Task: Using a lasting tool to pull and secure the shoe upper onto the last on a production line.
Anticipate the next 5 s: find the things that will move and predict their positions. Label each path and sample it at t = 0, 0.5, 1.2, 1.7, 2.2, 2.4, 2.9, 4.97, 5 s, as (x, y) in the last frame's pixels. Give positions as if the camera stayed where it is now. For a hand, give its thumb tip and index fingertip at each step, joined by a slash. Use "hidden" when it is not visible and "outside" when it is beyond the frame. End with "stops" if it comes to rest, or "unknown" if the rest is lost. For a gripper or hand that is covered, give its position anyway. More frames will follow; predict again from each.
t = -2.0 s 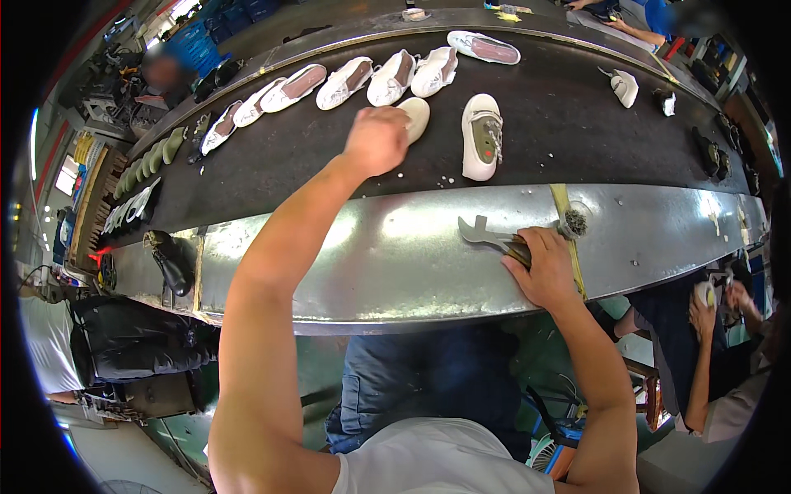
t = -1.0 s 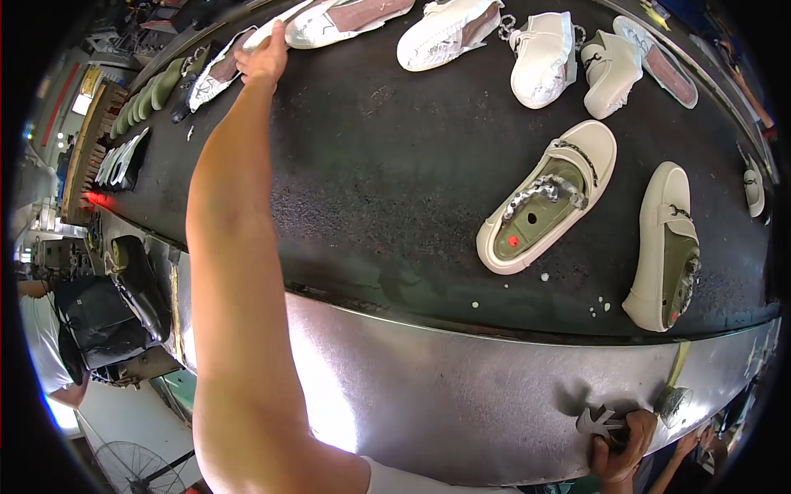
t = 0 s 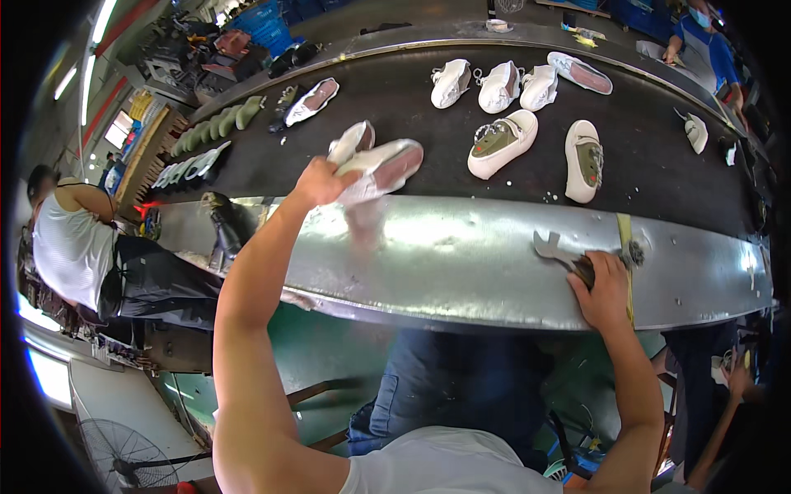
metal lasting pliers: (566, 257) (540, 343) (525, 411) (542, 432) (498, 436) (490, 432) (485, 423) (478, 439) (478, 439)
white loafer on green last: (378, 170) (369, 293) (424, 402) (478, 429) (466, 438) (461, 436) (457, 434) (470, 412) (469, 412)
white loafer on green last: (351, 144) (325, 257) (324, 267) stops
left hand: (359, 172)/(336, 181) (344, 326)/(320, 297) (424, 406)/(428, 349) (507, 419)/(499, 380) (471, 413)/(477, 385) (465, 409)/(471, 385) (459, 407)/(467, 387) (446, 407)/(456, 396) (447, 407)/(455, 396)
right hand: (575, 280)/(591, 255) (544, 364)/(561, 343) (527, 427)/(520, 428) (529, 456)/(532, 447) (495, 462)/(490, 454) (487, 453)/(481, 449) (491, 443)/(497, 432) (494, 455)/(493, 441) (496, 455)/(495, 439)

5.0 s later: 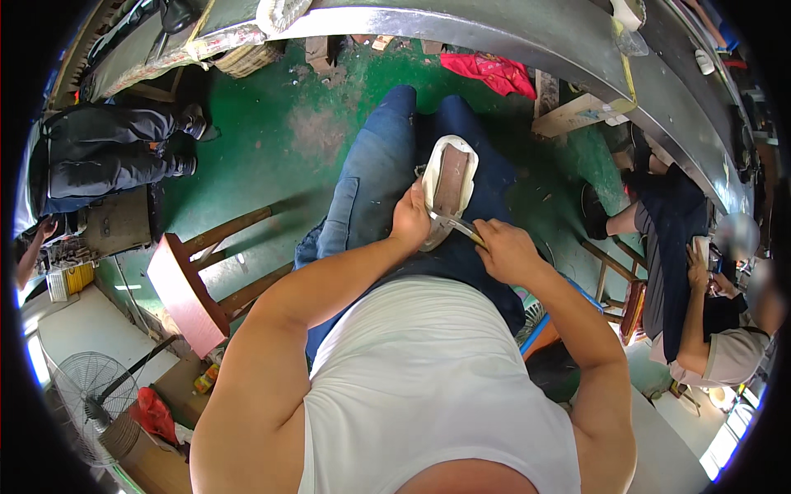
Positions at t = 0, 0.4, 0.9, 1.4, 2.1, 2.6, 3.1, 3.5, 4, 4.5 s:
metal lasting pliers: (460, 226) (485, 209) (500, 190) (480, 182) (481, 207) (526, 209) (487, 227) (474, 214) (467, 216) (468, 200)
white loafer on green last: (447, 189) (459, 189) (460, 186) (454, 192) (455, 197) (445, 168) (452, 201) stops
left hand: (419, 183)/(425, 178) (444, 200)/(440, 173) (449, 205)/(460, 175) (447, 208)/(465, 182) (439, 231)/(435, 178) (476, 168)/(486, 92) (437, 169)/(455, 178) (432, 183)/(449, 183) (429, 175)/(449, 177) (436, 177)/(450, 173)
right hand: (484, 250)/(482, 227) (507, 238)/(508, 203) (510, 219)/(514, 193) (489, 200)/(501, 202) (490, 229)/(496, 238) (519, 232)/(514, 234) (500, 258)/(499, 237) (490, 242)/(495, 228) (466, 241)/(469, 239) (482, 226)/(486, 225)

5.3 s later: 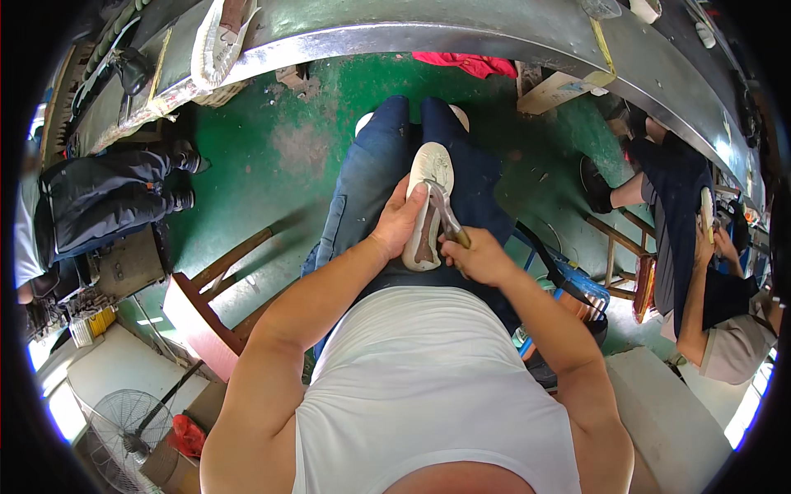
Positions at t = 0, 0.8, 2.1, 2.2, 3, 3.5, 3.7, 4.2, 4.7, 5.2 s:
metal lasting pliers: (449, 220) (451, 187) (464, 218) (452, 231) (483, 209) (483, 203) (484, 202) (481, 199) (491, 202) (451, 204)
white loafer on green last: (428, 206) (432, 212) (438, 205) (436, 206) (419, 193) outside outside outside hidden hidden
white loafer on green last: (222, 40) (222, 40) (222, 40) (222, 40) (222, 40) (222, 40) (222, 40) (212, 37) (409, 201) (416, 209)
left hand: (421, 184)/(425, 175) (442, 196)/(433, 186) (433, 239)/(407, 192) (433, 241)/(408, 192) (428, 155)/(432, 157) outside outside outside/(228, 5) (407, 176)/(391, 129) (416, 176)/(413, 142)
right hand: (449, 238)/(451, 248) (460, 203)/(475, 205) (471, 246)/(481, 245) (466, 248)/(478, 244) (488, 216)/(479, 230) (494, 207)/(479, 225) (493, 207)/(478, 226) (490, 202)/(475, 221) (485, 237)/(484, 229) (452, 238)/(444, 235)

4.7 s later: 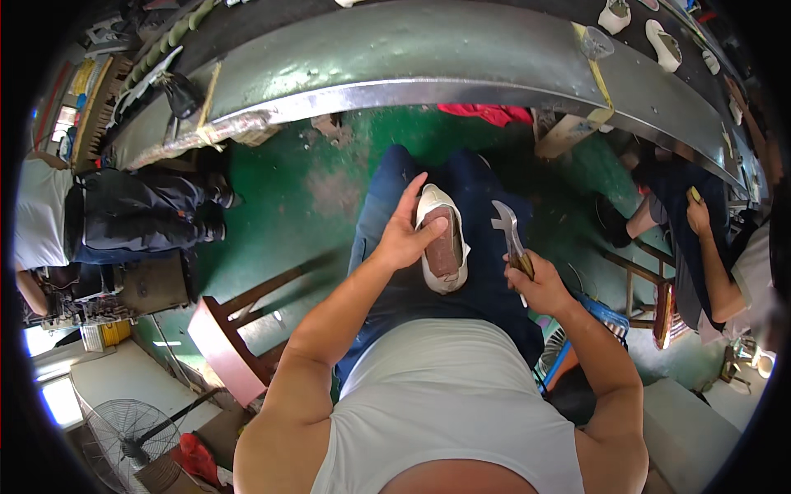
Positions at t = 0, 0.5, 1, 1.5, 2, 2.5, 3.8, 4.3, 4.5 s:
metal lasting pliers: (513, 240) (477, 241) (469, 232) (485, 256) (512, 212) (492, 189) (493, 216) (477, 263) (474, 265)
white loafer on green last: (441, 238) (447, 246) (443, 242) (443, 236) (460, 243) (446, 242) (455, 247) (467, 248) (462, 250)
left hand: (439, 216)/(425, 176) (447, 216)/(443, 187) (435, 211)/(443, 184) (443, 201)/(437, 177) (464, 278)/(462, 226) (449, 223)/(460, 190) (441, 252)/(446, 236) (454, 278)/(453, 236) (442, 246)/(462, 237)
right hand: (508, 271)/(507, 264) (479, 271)/(471, 269) (478, 253)/(479, 241) (500, 281)/(495, 271) (486, 242)/(488, 213) (483, 216)/(486, 202) (483, 253)/(500, 234) (503, 275)/(501, 257) (502, 278)/(504, 268)

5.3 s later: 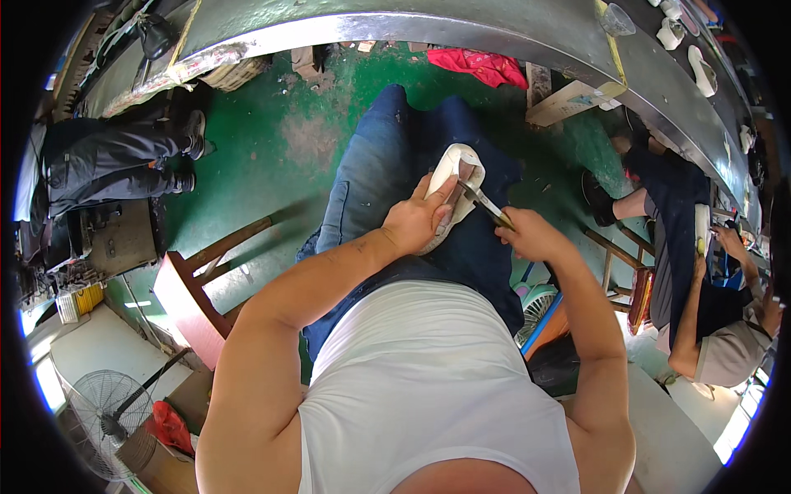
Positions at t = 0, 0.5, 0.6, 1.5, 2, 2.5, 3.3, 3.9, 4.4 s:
metal lasting pliers: (487, 204) (472, 187) (460, 209) (508, 213) (481, 226) (479, 215) (465, 221) (505, 185) (470, 183)
white loafer on green last: (451, 194) (443, 200) (448, 199) (440, 167) (447, 211) (448, 213) (442, 211) (446, 212) (447, 217)
left hand: (442, 209)/(450, 176) (432, 217)/(418, 189) (432, 219)/(417, 190) (456, 122)/(440, 113) (428, 177)/(445, 186) (429, 185)/(442, 186) (444, 185)/(445, 183) (458, 188)/(446, 189) (462, 196)/(448, 190)
right hand: (498, 232)/(505, 229) (479, 213)/(489, 216) (470, 230)/(481, 230) (502, 243)/(500, 235) (489, 258)/(484, 255) (495, 248)/(495, 241) (466, 244)/(467, 248) (515, 202)/(517, 216) (484, 199)/(500, 209)

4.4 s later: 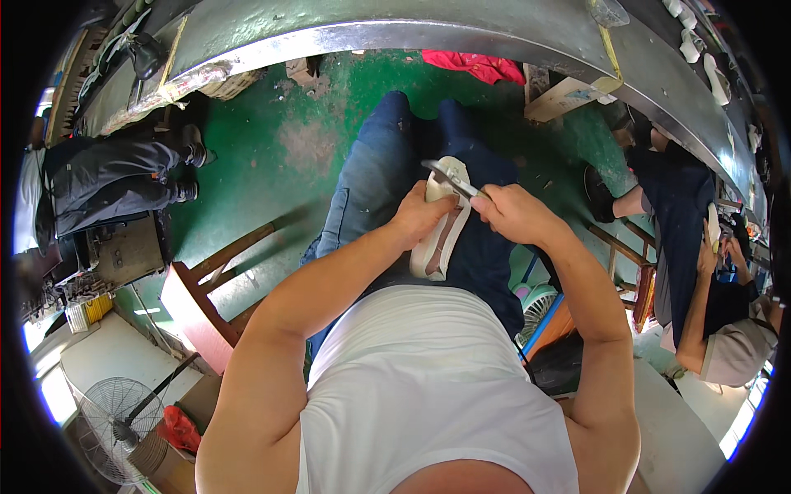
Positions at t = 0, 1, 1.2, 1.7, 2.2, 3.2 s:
metal lasting pliers: (460, 185) (479, 237) (485, 243) (464, 241) (552, 70) (544, 9)
white loafer on green last: (440, 219) (443, 211) (446, 215) (445, 211) (427, 203) outside
left hand: (453, 198)/(440, 191) (444, 240)/(419, 189) (444, 237)/(419, 189) (439, 268)/(411, 186) (438, 166)/(438, 170) outside
right hand: (474, 201)/(492, 209) (495, 258)/(502, 265) (499, 257)/(506, 272) (476, 259)/(486, 255) (554, 97)/(569, 82) (556, 29)/(572, 15)

